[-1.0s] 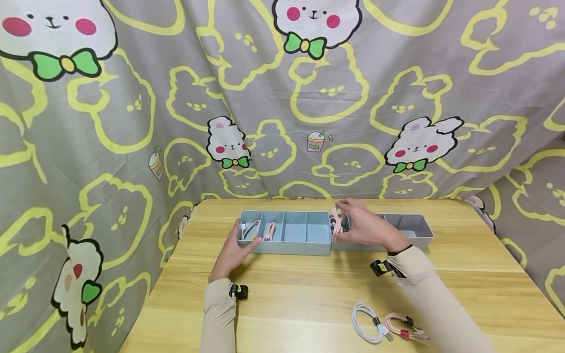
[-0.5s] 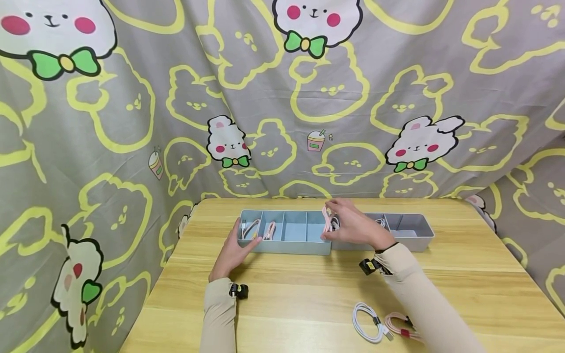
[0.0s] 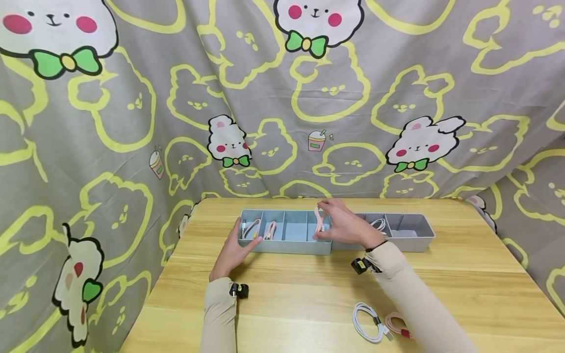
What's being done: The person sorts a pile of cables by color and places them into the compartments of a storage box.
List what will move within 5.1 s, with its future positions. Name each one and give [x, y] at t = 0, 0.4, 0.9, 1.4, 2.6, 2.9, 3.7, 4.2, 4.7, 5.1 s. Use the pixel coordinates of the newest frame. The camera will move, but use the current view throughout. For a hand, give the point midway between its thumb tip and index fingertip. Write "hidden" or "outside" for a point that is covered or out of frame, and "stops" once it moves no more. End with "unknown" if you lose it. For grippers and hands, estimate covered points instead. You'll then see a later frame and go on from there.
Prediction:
coiled pink cable: [319, 222] [313, 222] [305, 221] [299, 225] [295, 229] [295, 229] [295, 230] [295, 230] [300, 231] [300, 231]
right hand: [316, 222] [310, 221] [302, 222] [294, 223] [289, 227] stops

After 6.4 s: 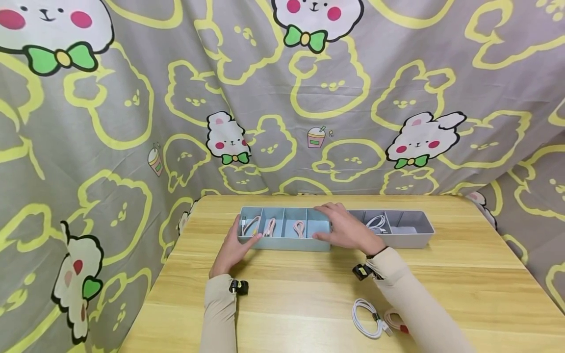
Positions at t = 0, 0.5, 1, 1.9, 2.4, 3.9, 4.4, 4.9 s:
pink cable with red tie: [395, 322] [395, 322] [395, 322] [395, 322] [395, 322] [395, 322] [395, 322] [409, 322]
right hand: [313, 223] [321, 222] [337, 223] [366, 235] [381, 247] [402, 291] [402, 311] [401, 320]

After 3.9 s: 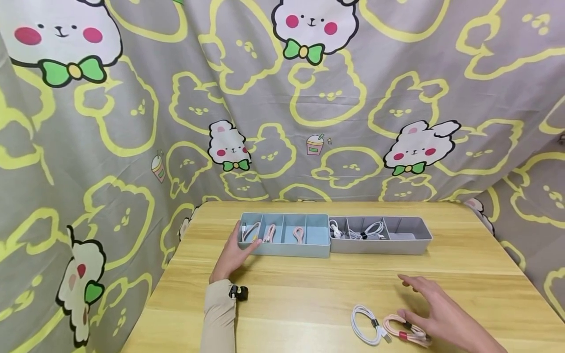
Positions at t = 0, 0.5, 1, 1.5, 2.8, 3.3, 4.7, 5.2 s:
pink cable with red tie: [404, 329] [404, 329] [403, 325] [403, 325] [406, 308] [407, 298] [395, 270] [390, 259]
right hand: [400, 296] [401, 316] [400, 325] [401, 334] [406, 318] [405, 306] [392, 276] [386, 267]

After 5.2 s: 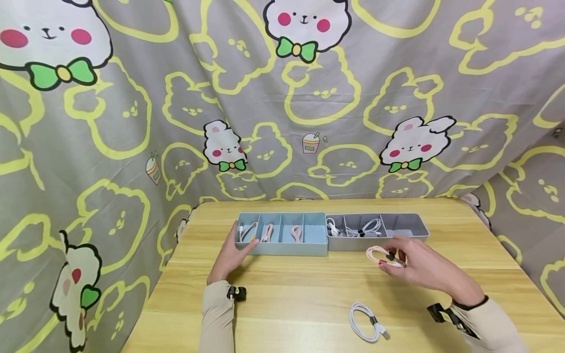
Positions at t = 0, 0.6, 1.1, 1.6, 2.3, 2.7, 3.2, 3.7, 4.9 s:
pink cable with red tie: [385, 257] [378, 246] [369, 235] [358, 227] [343, 220] [335, 218] [328, 216] [322, 215] [316, 217]
right hand: [382, 265] [378, 253] [369, 242] [360, 233] [344, 226] [339, 227] [330, 225] [325, 225] [320, 225]

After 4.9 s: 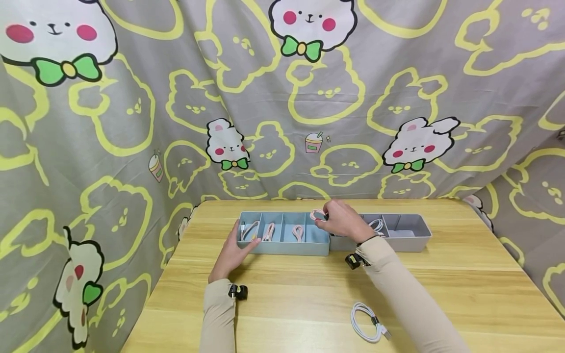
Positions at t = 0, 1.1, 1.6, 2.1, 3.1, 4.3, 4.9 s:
pink cable with red tie: [319, 217] [315, 219] [314, 219] [314, 220] [318, 235] stops
right hand: [323, 224] [319, 227] [319, 228] [319, 228] [318, 228] [323, 223] [340, 230]

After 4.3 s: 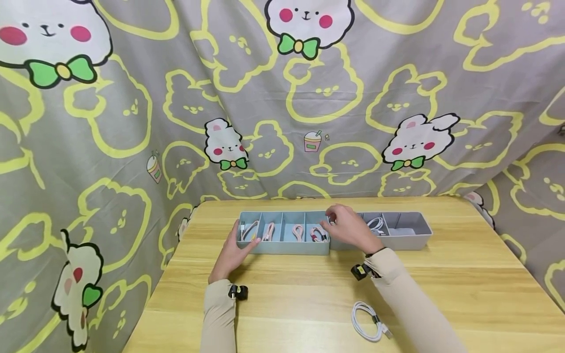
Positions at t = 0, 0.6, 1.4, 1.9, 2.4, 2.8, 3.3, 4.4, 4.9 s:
coiled white cable: [368, 322] [368, 322] [368, 322] [368, 322] [368, 322] [368, 322] [367, 320] [374, 303] [379, 294]
right hand: [323, 223] [339, 229] [352, 252] [353, 278] [359, 303] [361, 319] [361, 326] [370, 308] [375, 298]

